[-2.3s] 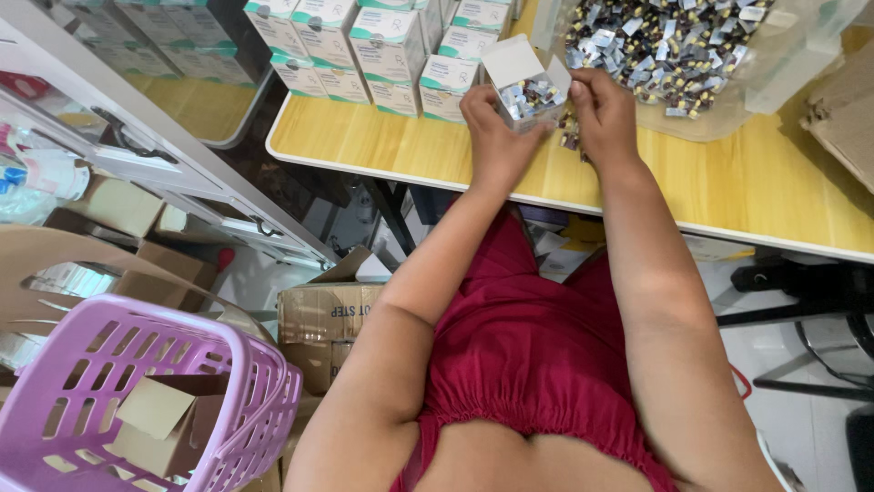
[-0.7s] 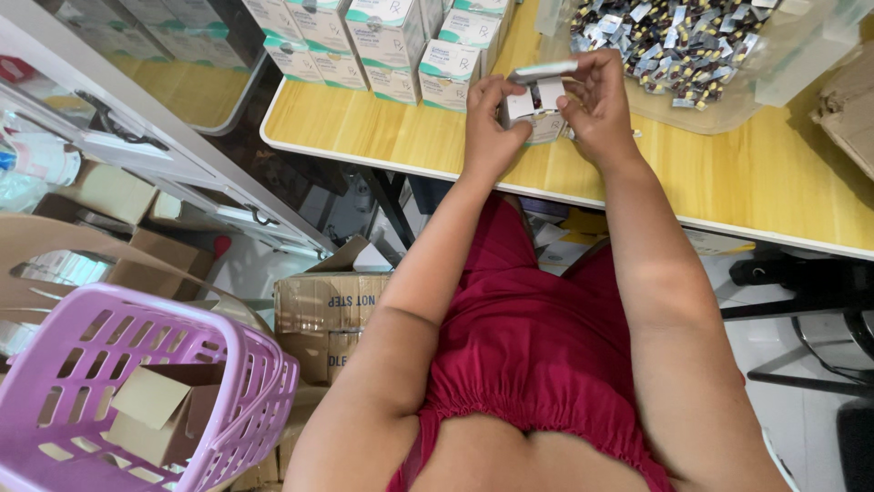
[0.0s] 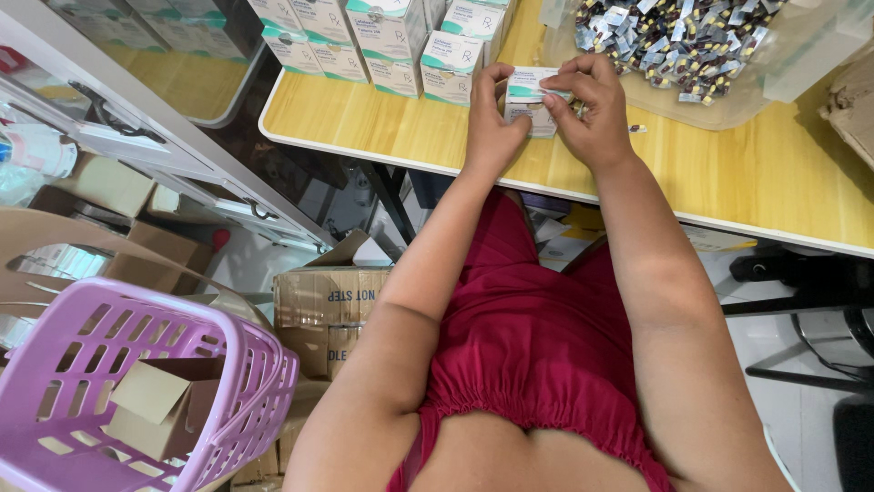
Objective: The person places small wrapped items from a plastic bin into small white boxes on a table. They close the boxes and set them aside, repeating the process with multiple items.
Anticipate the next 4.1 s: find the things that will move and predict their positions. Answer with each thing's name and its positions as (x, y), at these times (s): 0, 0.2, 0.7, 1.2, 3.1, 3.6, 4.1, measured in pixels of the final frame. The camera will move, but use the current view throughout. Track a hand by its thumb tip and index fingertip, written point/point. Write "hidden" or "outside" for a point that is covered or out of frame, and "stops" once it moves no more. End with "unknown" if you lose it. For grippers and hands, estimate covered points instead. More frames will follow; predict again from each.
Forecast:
small white and teal medicine box: (533, 100) (533, 99) (533, 99) (536, 99) hidden outside outside
left hand: (524, 115)/(511, 70) (533, 107)/(525, 68) (528, 87)/(531, 76) (528, 92)/(531, 82) outside (674, 103)/(697, 74) (692, 131)/(718, 114)
right hand: (545, 100)/(545, 86) (548, 100)/(546, 88) (549, 98)/(547, 91) (546, 112)/(543, 91) (559, 92)/(560, 95) (652, 94)/(662, 78) outside

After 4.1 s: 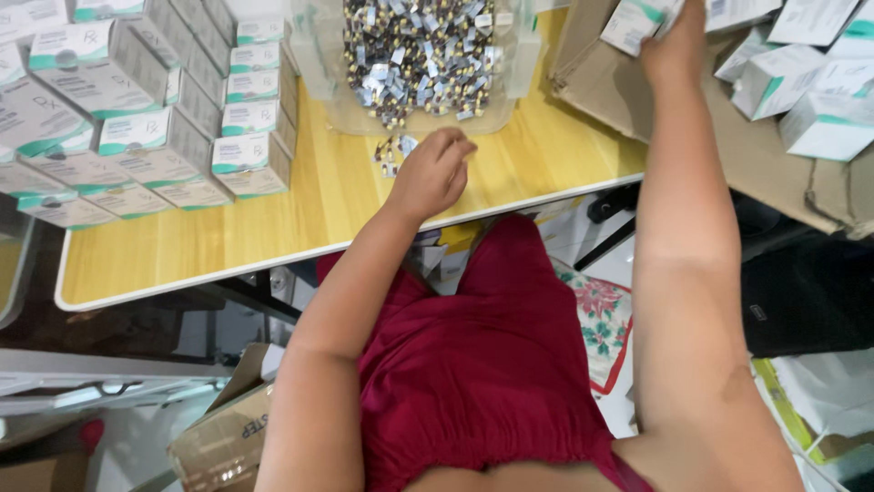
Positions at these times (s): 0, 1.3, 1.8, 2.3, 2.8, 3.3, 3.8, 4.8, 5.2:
small white and teal medicine box: (639, 23) (474, 168) (448, 199) (377, 197) (301, 225) (293, 233) (284, 240) (266, 225) (266, 225)
left hand: (463, 166)/(470, 148) (483, 213)/(469, 172) (477, 225)/(447, 188) (417, 206)/(375, 173) (330, 216)/(293, 206) (295, 224)/(274, 197) (302, 232)/(250, 209) (401, 211)/(397, 202) (438, 202)/(427, 164)
right hand: (648, 36)/outside (510, 155)/(464, 150) (484, 142)/(430, 168) (438, 186)/(448, 146) (347, 179)/(341, 161) (358, 195)/(315, 180) (369, 153)/(348, 140) (408, 182)/(401, 175) (408, 135)/(406, 130)

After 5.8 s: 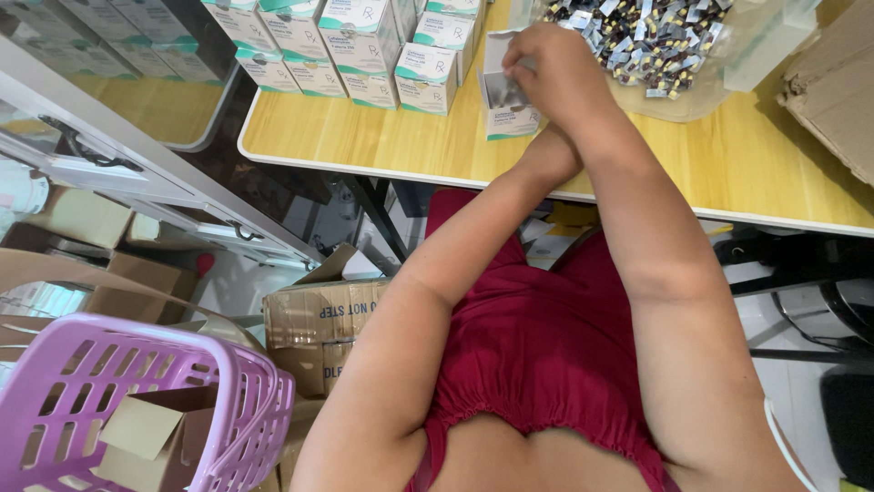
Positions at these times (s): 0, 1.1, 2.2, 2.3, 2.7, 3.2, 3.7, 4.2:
left hand: (599, 135)/(611, 116) (527, 80)/(534, 82) (587, 158)/(596, 149) (587, 159)/(596, 148) (579, 153)/(583, 149) (515, 161)/(524, 159) (527, 75)/(541, 65) (609, 114)/(611, 113)
right hand: (511, 70)/(511, 60) (565, 128)/(579, 116) (499, 83)/(509, 72) (493, 78)/(508, 70) (517, 53)/(527, 41) (591, 26)/(601, 50) (631, 20)/(640, 48) (626, 14)/outside

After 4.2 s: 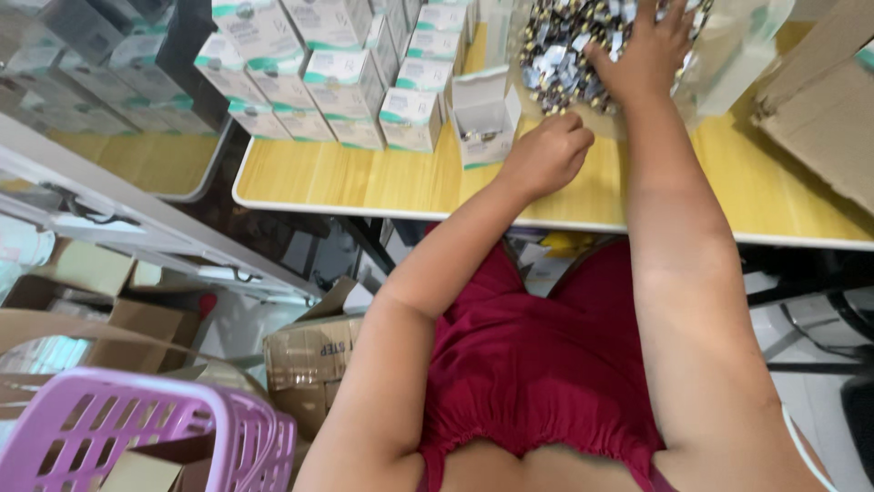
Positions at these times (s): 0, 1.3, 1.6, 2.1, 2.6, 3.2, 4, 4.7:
bunch of small foil-wrapped capsules: (631, 48) (589, 112) (591, 120) (589, 133) (580, 143) (580, 143) hidden hidden
left hand: (583, 145)/(585, 144) (570, 153)/(571, 115) (566, 155)/(575, 117) (564, 150)/(568, 140) (569, 144)/(573, 133) (474, 109)/(489, 95) (502, 144)/(494, 104) (545, 162)/(549, 153)
right hand: (593, 52)/outside (575, 115)/(580, 89) (577, 120)/(584, 83) (585, 123)/(582, 113) (588, 110)/(613, 102) (601, 111)/(616, 104) (561, 136)/(560, 116) (555, 89)/(557, 75)

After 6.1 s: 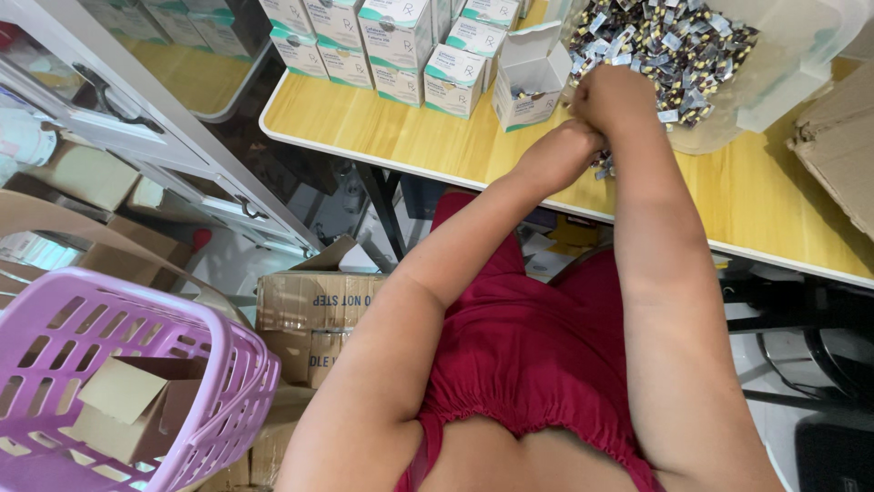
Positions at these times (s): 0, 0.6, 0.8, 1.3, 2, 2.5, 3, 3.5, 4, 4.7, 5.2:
left hand: (593, 154)/(597, 154) (596, 150)/(595, 148) (597, 137)/(596, 135) (545, 74)/(555, 72) (595, 152)/(601, 140) (592, 154)/(597, 145) (587, 129)/(595, 115) (544, 68)/(557, 62) (563, 139)/(567, 126) (561, 136)/(571, 108) (578, 155)/(580, 139)
right hand: (583, 106)/(583, 102) (611, 62)/(617, 44) (630, 146)/(649, 113) (600, 157)/(608, 136) (563, 62)/(566, 36) (563, 63)/(560, 51) (627, 120)/(627, 114) (619, 128)/(620, 124) (577, 140)/(577, 125) (576, 134)/(572, 123) (544, 57)/(540, 45)

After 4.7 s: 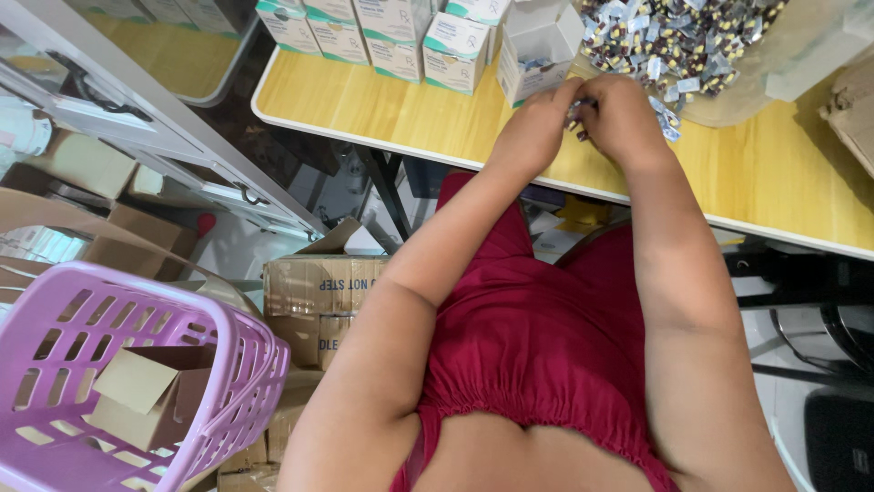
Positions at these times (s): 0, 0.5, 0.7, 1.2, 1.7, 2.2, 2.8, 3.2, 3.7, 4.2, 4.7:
left hand: (566, 113)/(576, 82) (583, 134)/(586, 116) (579, 131)/(578, 123) (579, 121)/(583, 111) (576, 100)/(578, 93) (545, 34)/(545, 34) (532, 85)/(538, 73) (529, 87)/(537, 76) (536, 91)/(545, 81) (545, 107)/(554, 99) (562, 132)/(570, 117)
right hand: (581, 110)/(577, 99) (547, 26)/(542, 13) (523, 39)/(522, 24) (616, 131)/(627, 107) (592, 123)/(592, 115) (604, 119)/(605, 108) (540, 39)/(535, 29) (555, 94)/(552, 85) (558, 84)/(560, 81) (655, 37)/(654, 22) (617, 99)/(601, 90)

